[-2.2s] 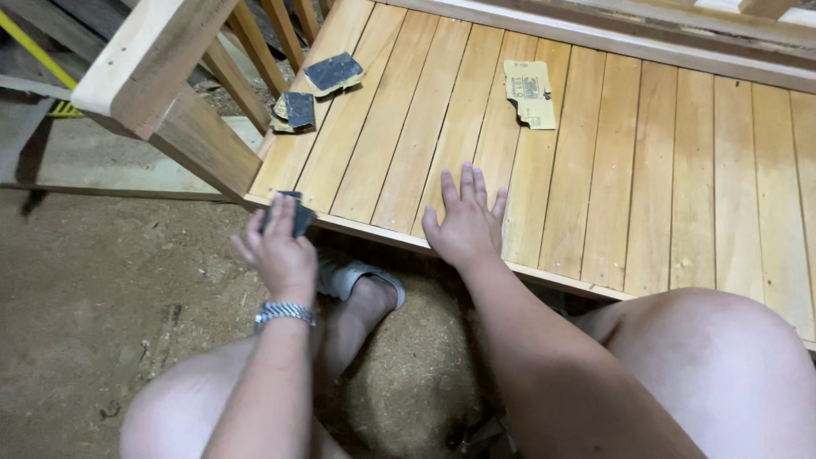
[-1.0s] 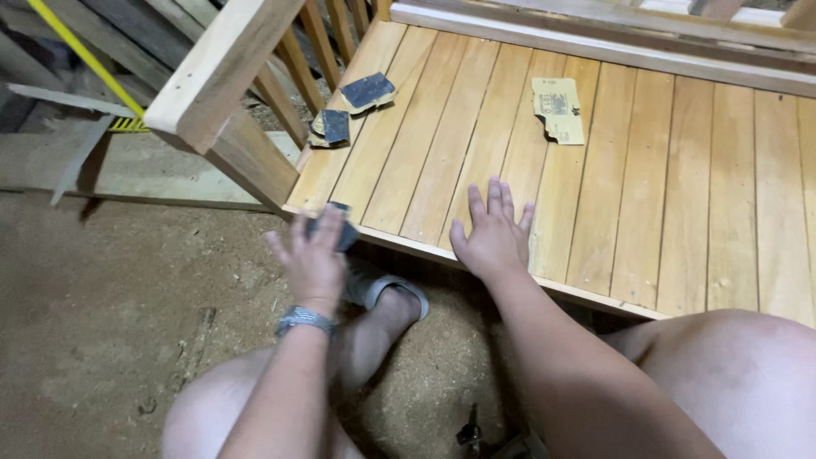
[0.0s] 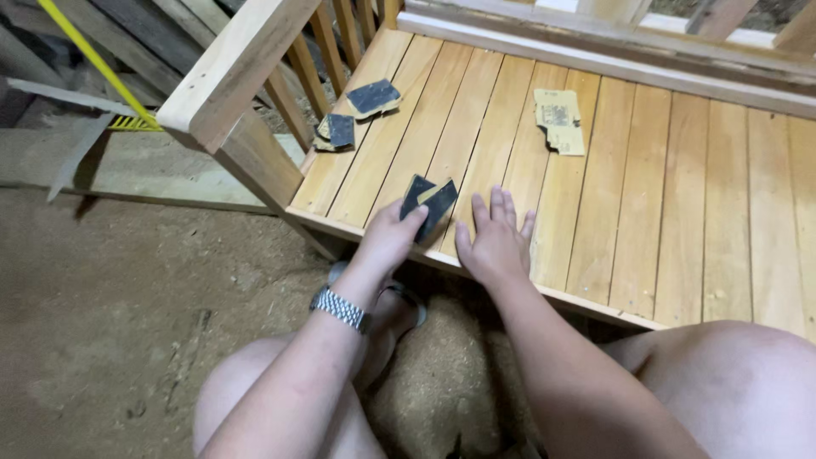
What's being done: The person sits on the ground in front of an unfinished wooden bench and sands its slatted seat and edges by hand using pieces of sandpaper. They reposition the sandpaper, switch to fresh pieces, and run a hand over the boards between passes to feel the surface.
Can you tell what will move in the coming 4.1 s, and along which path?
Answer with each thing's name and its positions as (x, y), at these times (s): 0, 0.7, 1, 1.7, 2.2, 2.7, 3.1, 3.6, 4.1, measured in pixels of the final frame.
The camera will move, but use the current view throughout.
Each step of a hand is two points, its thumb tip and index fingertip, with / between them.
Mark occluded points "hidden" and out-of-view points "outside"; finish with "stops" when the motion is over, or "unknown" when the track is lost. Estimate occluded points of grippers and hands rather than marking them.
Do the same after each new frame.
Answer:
folded black and tan sandpaper: (428, 207) (495, 236) (480, 242) (480, 168) (478, 195) (478, 230) (457, 201) (441, 181) (432, 171)
left hand: (426, 204)/(432, 203) (481, 223)/(483, 208) (477, 219)/(477, 212) (493, 210)/(482, 184) (452, 217)/(440, 182) (430, 212)/(422, 182) (421, 206)/(406, 173) (386, 198)/(390, 166) (386, 200)/(388, 178)
right hand: (461, 227)/(477, 195) (519, 223)/(517, 211) (480, 245)/(486, 227) (465, 192)/(480, 151) (463, 217)/(476, 176) (465, 258)/(466, 216) (446, 223)/(456, 181) (431, 197)/(440, 156) (421, 192)/(431, 155)

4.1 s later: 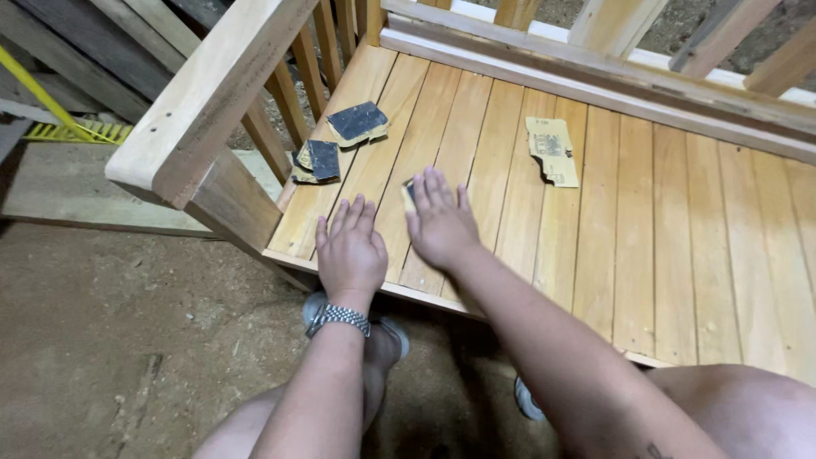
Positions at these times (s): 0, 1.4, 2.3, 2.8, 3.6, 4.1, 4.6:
folded black and tan sandpaper: (418, 196) (477, 262) (499, 206) (518, 246) (529, 205) (539, 203) (545, 205)
left hand: (371, 229)/(371, 204) (379, 224)/(359, 192) (464, 241)/(444, 203) (482, 245)/(443, 202) (499, 243)/(483, 196) stops
right hand: (407, 219)/(416, 179) (466, 285)/(475, 242) (488, 224)/(500, 188) (510, 271)/(519, 229) (517, 222)/(531, 187) (527, 216)/(541, 183) (532, 219)/(553, 186)

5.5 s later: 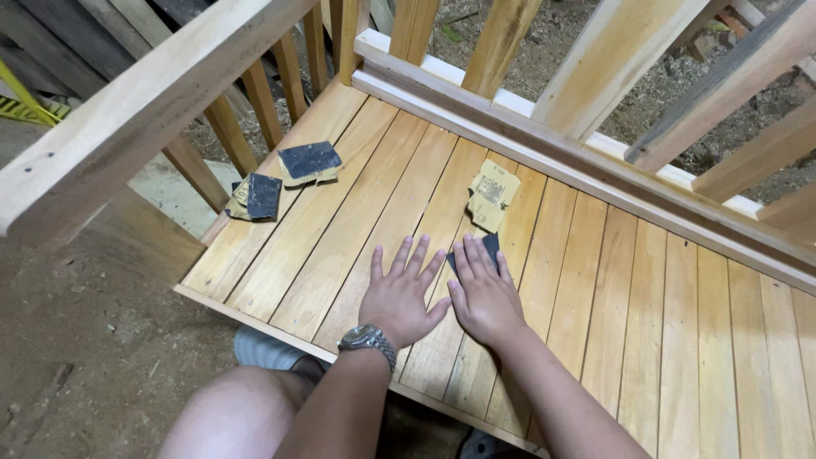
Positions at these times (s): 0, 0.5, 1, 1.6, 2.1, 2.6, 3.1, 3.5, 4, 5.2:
folded black and tan sandpaper: (474, 255) (472, 243) (478, 255) (483, 276) (526, 271) (534, 276) (512, 269) (508, 274) (507, 272) (509, 258)
left hand: (446, 301)/(439, 251) (446, 292)/(433, 242) (446, 290)/(432, 239) (447, 290)/(433, 239) (448, 289)/(433, 238) (447, 290)/(433, 240) (448, 292)/(432, 242) (449, 282)/(432, 232) (452, 273)/(450, 230) (453, 280)/(449, 231)
right hand: (454, 283)/(462, 244) (453, 275)/(456, 235) (484, 272)/(505, 236) (500, 251)/(499, 245) (507, 304)/(517, 293) (518, 292)/(522, 296) (477, 256)/(520, 232) (471, 247)/(522, 223) (481, 310)/(472, 261) (471, 264)/(474, 229)

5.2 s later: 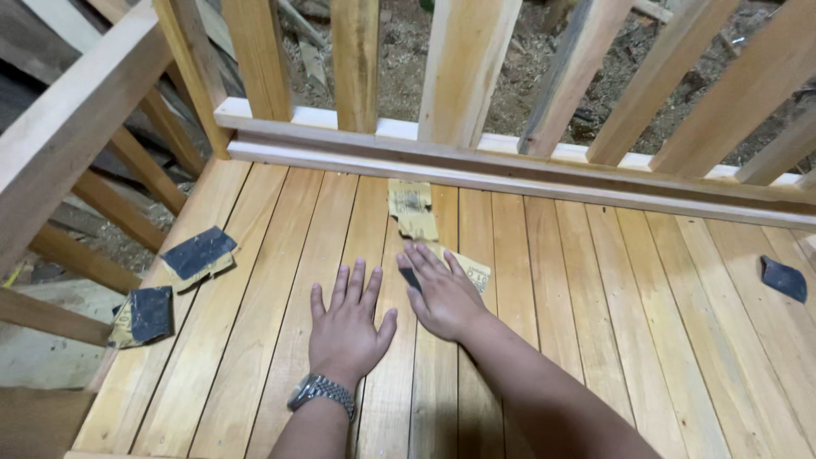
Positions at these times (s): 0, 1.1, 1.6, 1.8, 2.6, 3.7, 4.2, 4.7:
folded black and tan sandpaper: (444, 272) (440, 229) (448, 243) (442, 258) (438, 286) (452, 256) (448, 255) (440, 253)
right hand: (409, 290)/(402, 253) (415, 248)/(404, 214) (419, 262)/(409, 225) (412, 278)/(400, 238) (413, 311)/(401, 271) (424, 276)/(415, 237) (418, 270)/(409, 231) (413, 271)/(403, 233)

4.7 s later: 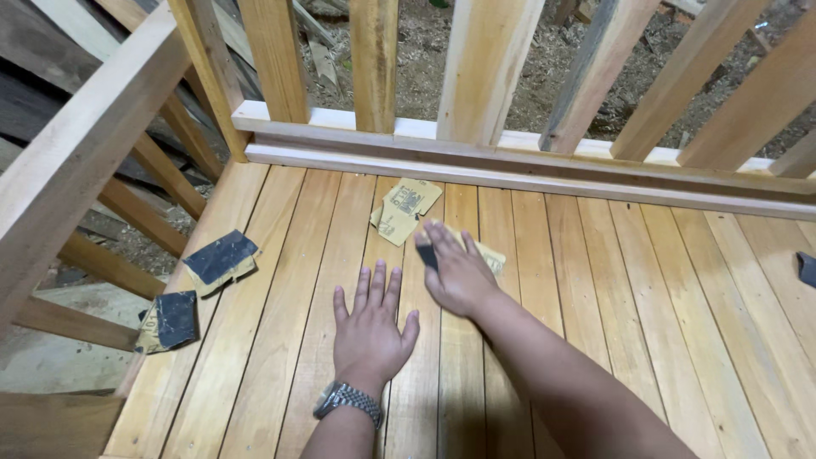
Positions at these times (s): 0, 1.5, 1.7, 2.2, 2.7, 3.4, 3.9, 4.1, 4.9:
folded black and tan sandpaper: (458, 252) (449, 277) (453, 263) (450, 286) (445, 282) (436, 260) (433, 265) (435, 226) (472, 231)
torn tan sandpaper strip: (405, 209) (405, 209) (405, 209) (405, 209) (405, 209) (405, 209) (405, 209) (387, 193) (392, 203)
left hand: (414, 313)/(394, 267) (418, 312)/(398, 262) (418, 311)/(396, 264) (404, 292)/(383, 252) stops
right hand: (431, 271)/(420, 233) (420, 298)/(411, 256) (426, 283)/(414, 243) (425, 303)/(408, 267) (418, 308)/(405, 267) (417, 281)/(398, 244) (417, 295)/(393, 256) (417, 247)/(401, 215) (447, 249)/(444, 213)

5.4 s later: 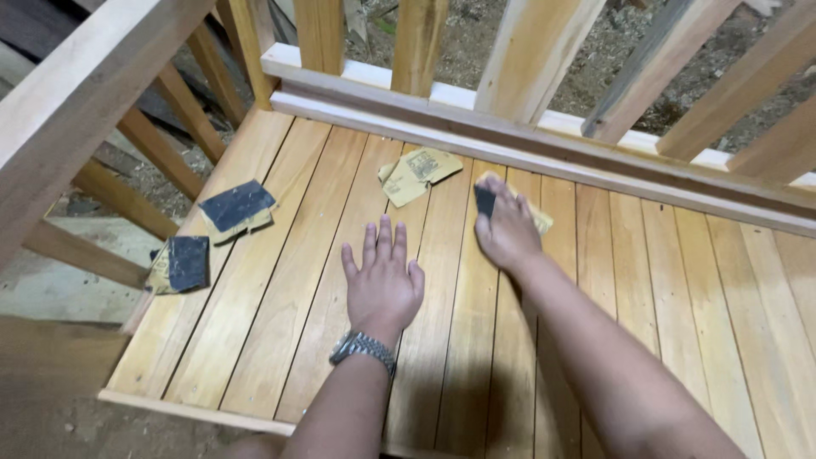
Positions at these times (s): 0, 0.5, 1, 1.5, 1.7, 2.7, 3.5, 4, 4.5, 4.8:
folded black and tan sandpaper: (509, 204) (517, 204) (502, 211) (504, 252) (514, 206) (484, 244) (480, 196) (465, 193) (467, 212) (459, 229)
left hand: (412, 264)/(396, 223) (433, 270)/(401, 223) (428, 263)/(405, 222) (437, 265)/(404, 220) (438, 268)/(403, 221) (422, 258)/(402, 217) (428, 261)/(403, 218) stops
right hand: (483, 218)/(482, 187) (484, 206)/(493, 176) (474, 222)/(470, 186) (484, 270)/(470, 230) (485, 221)/(484, 184) (461, 263)/(454, 220) (448, 203)/(450, 173) (437, 208)/(432, 175) (446, 228)/(438, 194) (435, 244)/(428, 206)

